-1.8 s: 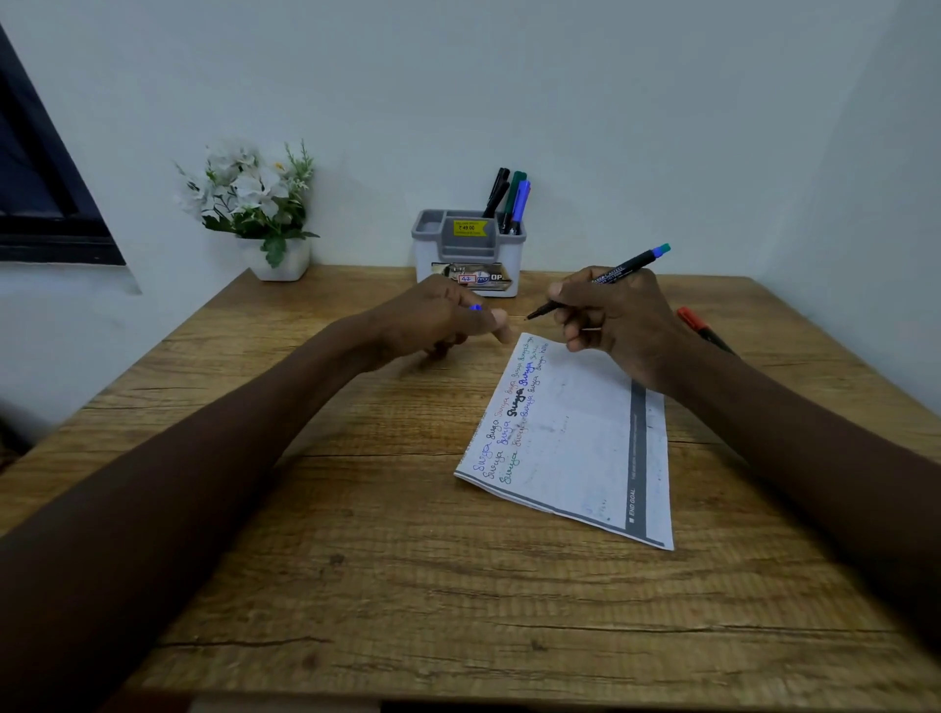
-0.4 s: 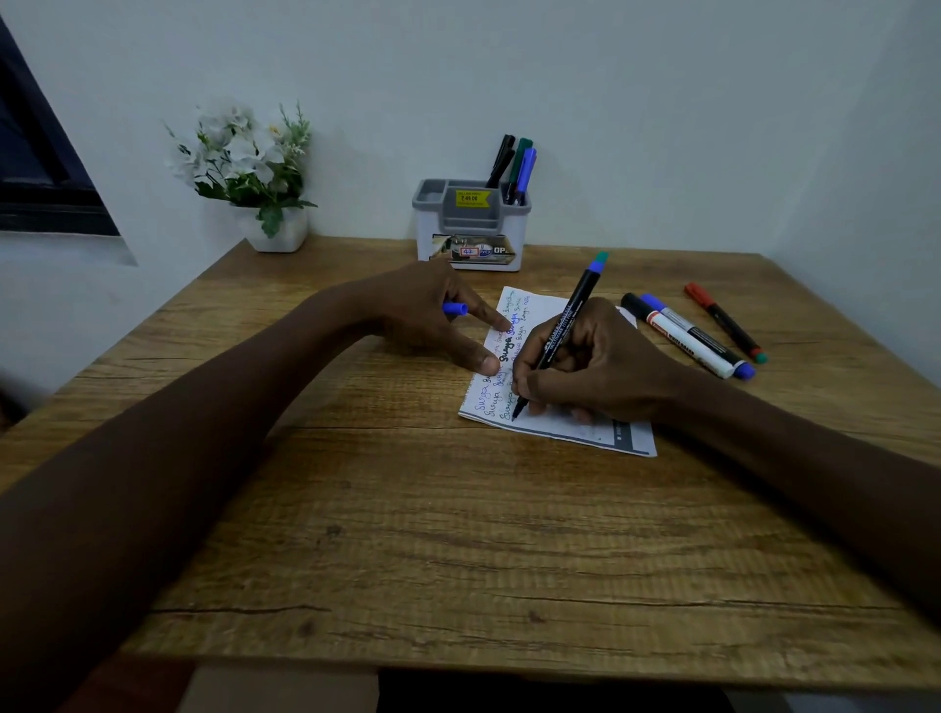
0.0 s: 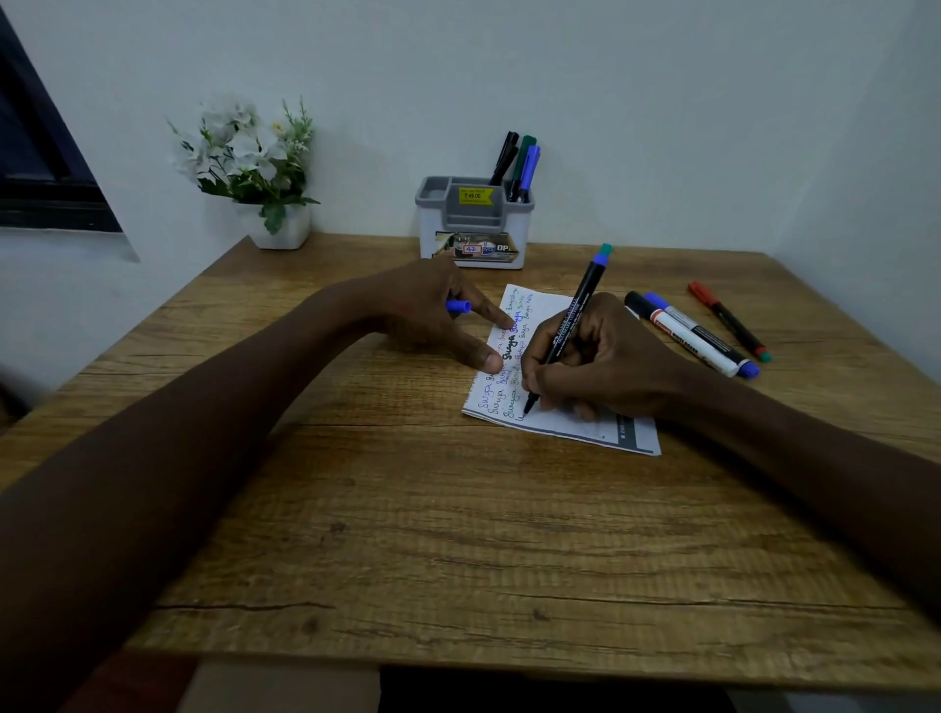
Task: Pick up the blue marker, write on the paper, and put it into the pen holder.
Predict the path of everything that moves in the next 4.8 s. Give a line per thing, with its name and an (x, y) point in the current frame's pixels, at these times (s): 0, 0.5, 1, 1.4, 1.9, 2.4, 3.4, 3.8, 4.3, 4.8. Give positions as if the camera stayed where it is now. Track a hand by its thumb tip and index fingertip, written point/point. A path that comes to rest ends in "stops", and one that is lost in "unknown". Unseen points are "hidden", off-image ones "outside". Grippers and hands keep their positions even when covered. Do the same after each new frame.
thin black marker with blue band: (570, 323) (570, 320) (569, 317) (570, 314) (567, 313) (599, 274) (545, 296) (534, 289) (523, 135) (496, 136)
slim blue marker cap: (457, 306) (457, 306) (457, 306) (458, 307) (459, 307) (467, 301) (483, 289) (486, 273) (533, 93) (510, 97)
left hand: (495, 350)/(515, 318) (494, 351)/(514, 318) (491, 349)/(511, 317) (495, 353)/(516, 321) (495, 354)/(512, 322) (504, 278)/(513, 316) (517, 298)/(518, 291) (519, 296)/(514, 254) (496, 304)/(491, 288) (517, 328)/(506, 308)
right hand: (530, 379)/(528, 385) (533, 372)/(532, 378) (535, 368)/(534, 375) (535, 365)/(537, 371) (530, 359)/(532, 366) (544, 301)/(555, 294) (551, 297)/(550, 296) (535, 299)/(517, 286) (520, 162)/(545, 51) (500, 125)/(515, 76)

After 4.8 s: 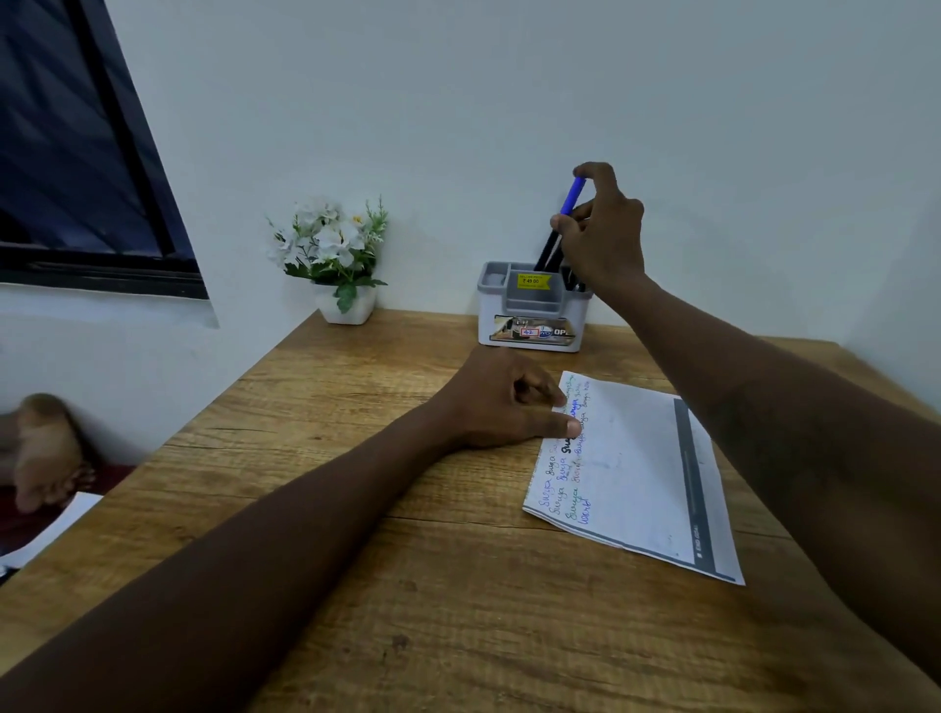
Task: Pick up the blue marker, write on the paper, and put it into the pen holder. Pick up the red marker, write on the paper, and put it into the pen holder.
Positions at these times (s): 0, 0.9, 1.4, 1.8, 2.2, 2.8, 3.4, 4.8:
thin black marker with blue band: (557, 231) (554, 261) stops
slim blue marker cap: (572, 197) (556, 256) stops
thin black marker with red band: hidden hidden (826, 427) (809, 383) (627, 386) (706, 363) (650, 398) (642, 406)
red marker cap: hidden hidden (785, 389) (757, 357) hidden hidden (536, 392) (532, 392)
left hand: (579, 421)/(566, 396) (574, 396)/(567, 396) (573, 407)/(580, 398) (578, 403)/(583, 388) (593, 389)/(592, 392) (567, 356)/(550, 402) (552, 468)/(527, 420) (550, 457)/(525, 417)
right hand: (562, 221)/(578, 180) (655, 306)/(656, 308) (771, 394)/(805, 399) (769, 372)/(773, 374) (606, 375)/(604, 375) (634, 334)/(629, 388) (598, 448)/(602, 457) (592, 459)/(596, 466)

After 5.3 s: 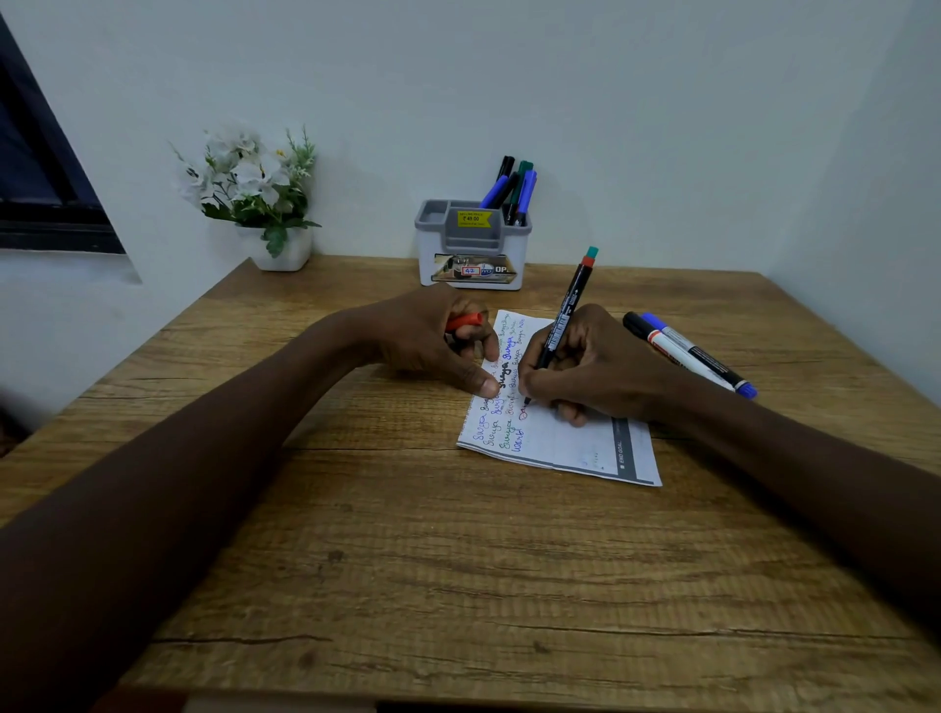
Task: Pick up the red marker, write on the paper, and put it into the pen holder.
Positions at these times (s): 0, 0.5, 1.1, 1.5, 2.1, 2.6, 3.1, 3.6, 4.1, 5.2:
thin black marker with red band: (563, 320) (563, 319) (563, 316) (566, 313) (566, 313) (568, 309) (572, 310) (613, 280) (556, 308) (518, 170)
red marker cap: (465, 320) (463, 320) (464, 319) (465, 320) (465, 321) (466, 321) (467, 321) hidden hidden (539, 127)
left hand: (482, 383)/(464, 351) (486, 384)/(466, 350) (489, 385)/(468, 351) (488, 387)/(467, 351) (486, 386)/(464, 351) (488, 386)/(471, 355) (484, 386)/(468, 352) (508, 315)/(511, 335) (510, 316)/(512, 316) (505, 341)/(499, 320)
right hand: (526, 381)/(534, 388) (523, 378)/(531, 383) (526, 370)/(535, 382) (527, 371)/(538, 383) (530, 367)/(540, 381) (529, 364)/(540, 377) (532, 362)/(539, 371) (557, 288)/(565, 297) (553, 304)/(550, 310) (508, 169)/(541, 92)

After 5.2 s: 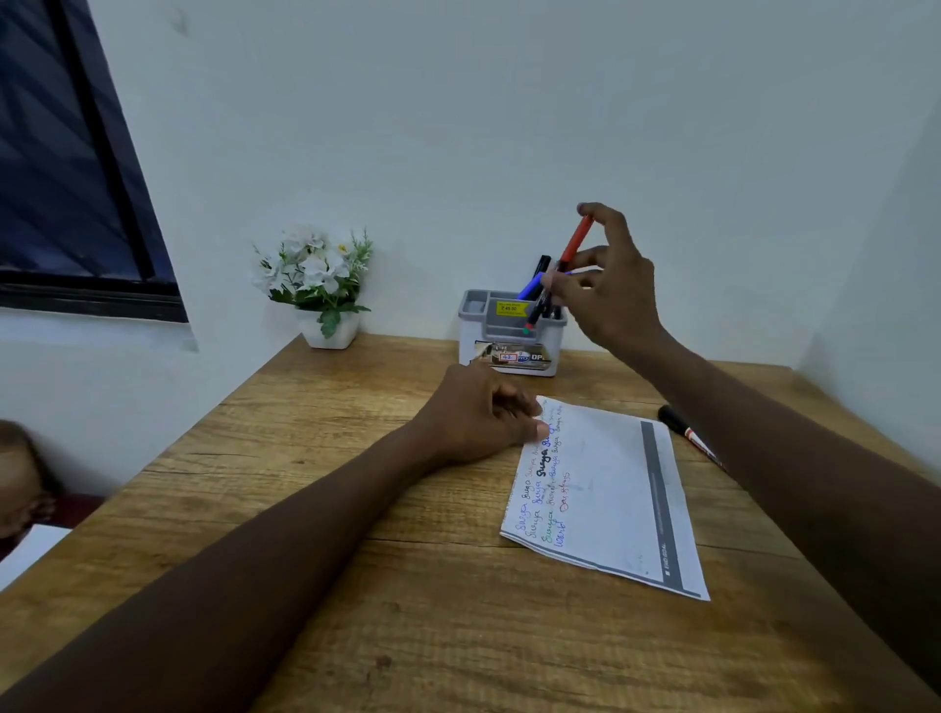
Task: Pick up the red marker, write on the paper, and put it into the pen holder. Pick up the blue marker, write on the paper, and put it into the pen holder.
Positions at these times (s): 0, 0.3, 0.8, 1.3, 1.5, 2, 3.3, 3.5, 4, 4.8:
thin black marker with red band: (559, 273) (536, 249) (527, 262) (524, 292) stops
red marker cap: (578, 238) (556, 219) (544, 235) (526, 289) stops
thick black and silver marker with blue end: (740, 456) (740, 456) (740, 456) (740, 456) (740, 456) (751, 458) (635, 384) (627, 398) (651, 415) (624, 421)
wide blue marker cap: (692, 418) (692, 418) (692, 418) (692, 418) (692, 418) (704, 419) hidden hidden hidden (509, 424)
white paper with handwriting: (603, 491) (603, 491) (603, 491) (603, 491) (603, 491) (603, 491) (603, 491) (603, 491) (603, 491) (608, 513)
left hand: (544, 432)/(537, 410) (547, 442)/(539, 418) (546, 442)/(538, 419) (547, 442)/(540, 421) (548, 440)/(542, 423) (561, 454)/(562, 433) (576, 381)/(575, 423) (563, 374)/(543, 428) (539, 419)/(514, 452) (535, 473)/(543, 456)
right hand: (549, 272)/(581, 210) (532, 237)/(556, 201) (526, 243)/(540, 223) (567, 264)/(562, 265) (628, 322)/(628, 324) (714, 426)/(718, 423) (577, 338)/(575, 417) (577, 376)/(573, 426) (585, 418)/(580, 432) (581, 451)/(591, 458)

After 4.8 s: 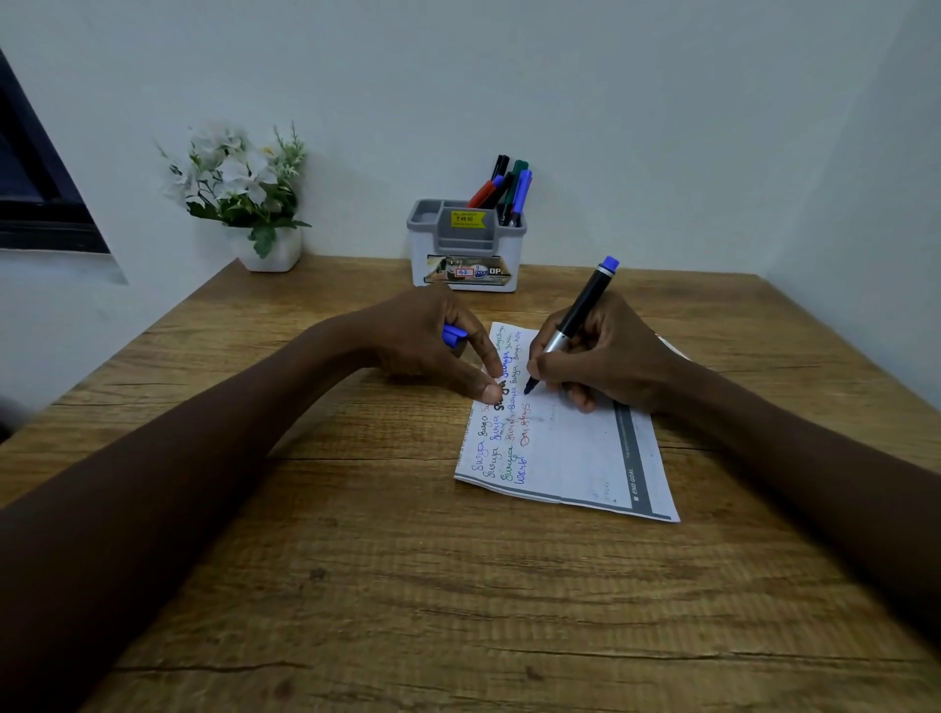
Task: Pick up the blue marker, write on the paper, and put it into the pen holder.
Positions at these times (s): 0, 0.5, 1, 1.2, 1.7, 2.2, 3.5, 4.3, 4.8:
right hand: (536, 362)/(546, 369) (529, 369)/(539, 373) (532, 359)/(547, 364) (533, 357)/(547, 363) (536, 356)/(550, 360) (532, 348)/(543, 355) (536, 342)/(547, 350) (535, 337)/(547, 346) (542, 335)/(552, 341)

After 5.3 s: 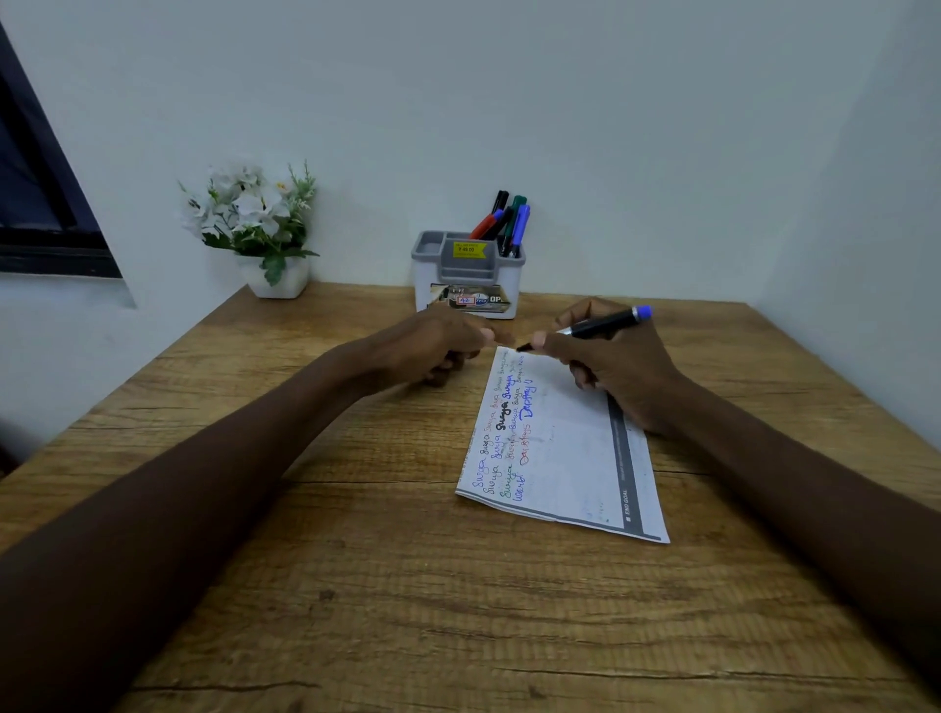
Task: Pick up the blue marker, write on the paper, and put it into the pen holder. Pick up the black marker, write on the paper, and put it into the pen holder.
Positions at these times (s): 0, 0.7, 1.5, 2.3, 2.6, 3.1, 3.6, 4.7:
thick black and silver marker with blue end: (588, 328) (568, 327) (536, 346) (518, 344) (540, 256) (504, 204) (490, 228) (498, 240)
wide blue marker cap: (464, 355) (470, 345) (478, 356) (467, 321) (559, 228) (524, 170) (497, 209) (507, 221)
left hand: (485, 333)/(503, 345) (490, 361)/(515, 335) (488, 376)/(505, 281) (492, 349)/(498, 279) (487, 339)/(486, 279) (501, 370)/(503, 350) (500, 370)/(502, 356) (510, 374)/(511, 359)
right hand: (540, 338)/(559, 333) (563, 319)/(553, 330) (534, 347)/(526, 340) (522, 350)/(506, 327) (532, 278)/(542, 219) (500, 228)/(524, 149) (468, 228)/(510, 187) (618, 357)/(643, 350)

